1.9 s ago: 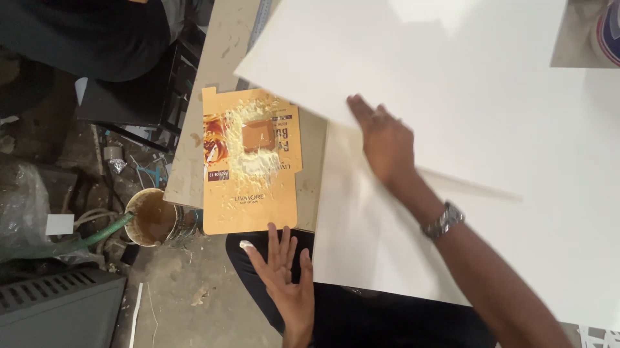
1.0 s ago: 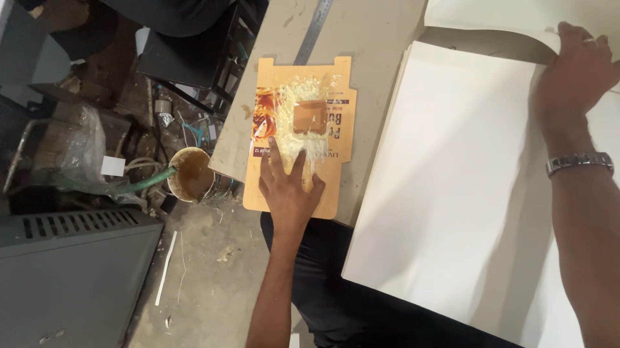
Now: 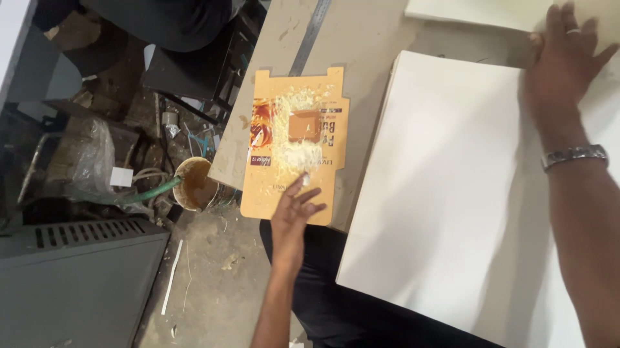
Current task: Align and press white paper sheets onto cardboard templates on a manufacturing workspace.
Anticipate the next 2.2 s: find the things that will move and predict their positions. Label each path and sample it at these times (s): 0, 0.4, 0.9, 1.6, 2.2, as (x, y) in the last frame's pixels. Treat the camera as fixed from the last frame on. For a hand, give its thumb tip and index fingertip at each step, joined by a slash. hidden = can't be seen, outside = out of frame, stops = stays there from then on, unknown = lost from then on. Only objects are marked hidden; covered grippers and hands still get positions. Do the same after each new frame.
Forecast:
left hand: (312, 204)/(309, 180) (351, 188)/(345, 159) (392, 95)/(395, 73) (400, 77)/(409, 60) (402, 70)/(413, 55)
right hand: (547, 49)/(553, 26) (496, 63)/(501, 55) (464, 83)/(483, 63) (466, 86)/(487, 66) (469, 86)/(491, 66)

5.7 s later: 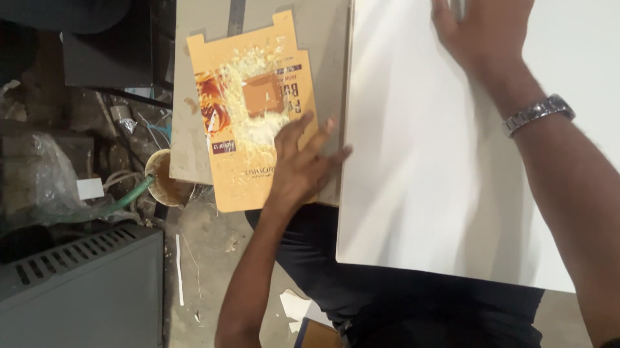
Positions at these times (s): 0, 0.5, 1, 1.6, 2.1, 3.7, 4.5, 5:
left hand: (336, 155)/(349, 150) (313, 258)/(337, 260) (276, 192)/(267, 162) (270, 179)/(264, 163) (305, 130)/(305, 104) (326, 259)/(338, 258) (329, 215)/(341, 194) (343, 43)/(344, 12)

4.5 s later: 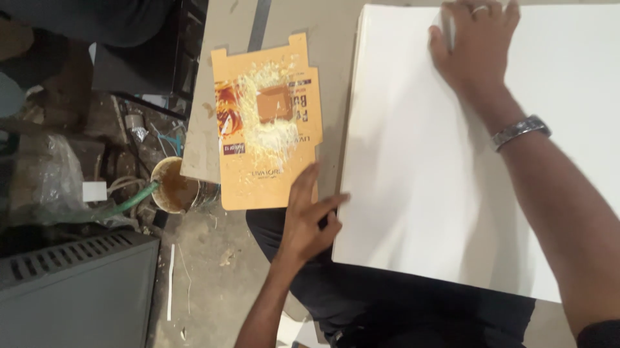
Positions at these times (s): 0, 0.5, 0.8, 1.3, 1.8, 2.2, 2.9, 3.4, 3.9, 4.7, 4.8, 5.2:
large white paper sheet: (489, 145) (489, 145) (489, 145) (489, 145) (489, 145) (489, 145) (553, 162) (524, 154) (552, 147) (551, 132) (548, 138) (517, 98)
left hand: (331, 217)/(343, 196) (355, 65)/(358, 39) (428, 186)/(412, 126) (433, 290)/(429, 222) (438, 300)/(418, 219) (525, 296)/(532, 170) (329, 192)/(282, 168) (404, 188)/(362, 160) (419, 185)/(365, 150) (415, 194)/(355, 158) (417, 196)/(352, 160) (412, 196)/(348, 171)
right hand: (442, 38)/(451, 16) (431, 35)/(445, 13) (429, 36)/(441, 11) (471, 80)/(468, 68) (456, 303)/(456, 230) (467, 291)/(457, 246) (494, 256)/(473, 225) (442, 241)/(438, 211) (461, 239)/(461, 205) (420, 194)/(424, 157) (421, 191)/(424, 157) (419, 184)/(425, 146)

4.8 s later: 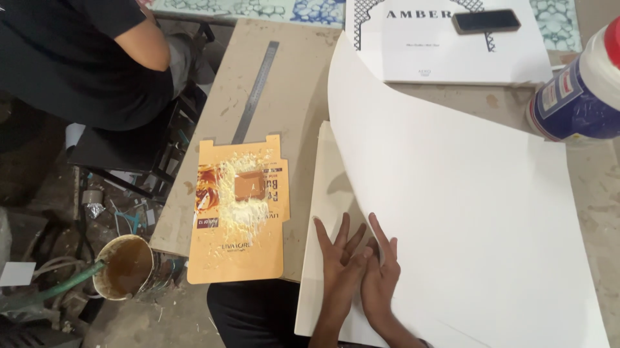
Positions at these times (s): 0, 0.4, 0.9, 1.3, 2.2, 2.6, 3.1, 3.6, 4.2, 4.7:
large white paper sheet: (465, 222) (438, 188) (405, 113) (439, 77) (401, 58) hidden hidden hidden hidden hidden
left hand: (366, 247)/(316, 218) (363, 249)/(311, 227) (354, 244)/(310, 226) (355, 242)/(314, 225) (358, 249)/(323, 224) (360, 247)/(324, 223) (363, 247)/(330, 220) (363, 248)/(332, 221) (365, 248)/(337, 221) (364, 248)/(337, 220)
right hand: (370, 246)/(372, 219) (367, 236)/(372, 206) (381, 169)/(362, 143) (409, 130)/(393, 113) (409, 122)/(409, 100) (405, 120)/(403, 114) (371, 163)/(368, 156) (367, 165)/(367, 152) stops

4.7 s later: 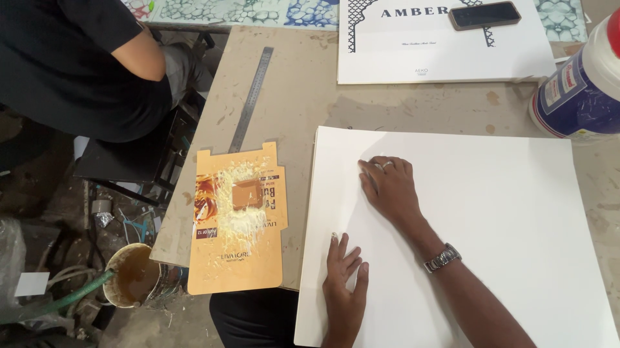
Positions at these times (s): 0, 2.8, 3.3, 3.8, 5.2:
left hand: (363, 265)/(334, 236) (473, 294)/(449, 218) unknown
right hand: (363, 177)/(362, 163) (363, 173)/(362, 159) (362, 178)/(361, 166) (363, 179)/(362, 166) (360, 164)/(374, 137)

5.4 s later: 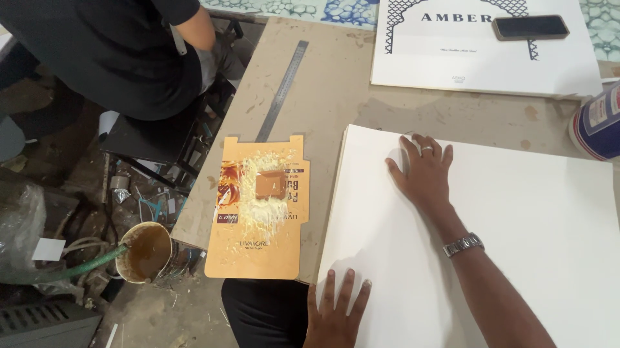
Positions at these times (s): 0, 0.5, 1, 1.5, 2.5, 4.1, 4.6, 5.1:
left hand: (356, 310)/(365, 282) (403, 290)/(389, 234) (407, 231)/(385, 194) (406, 231)/(385, 198) (393, 225)/(377, 196) stops
right hand: (390, 164)/(405, 140) (395, 161)/(404, 144) (405, 159)/(408, 146) (549, 207)/(540, 155) (395, 186)/(393, 183) unknown

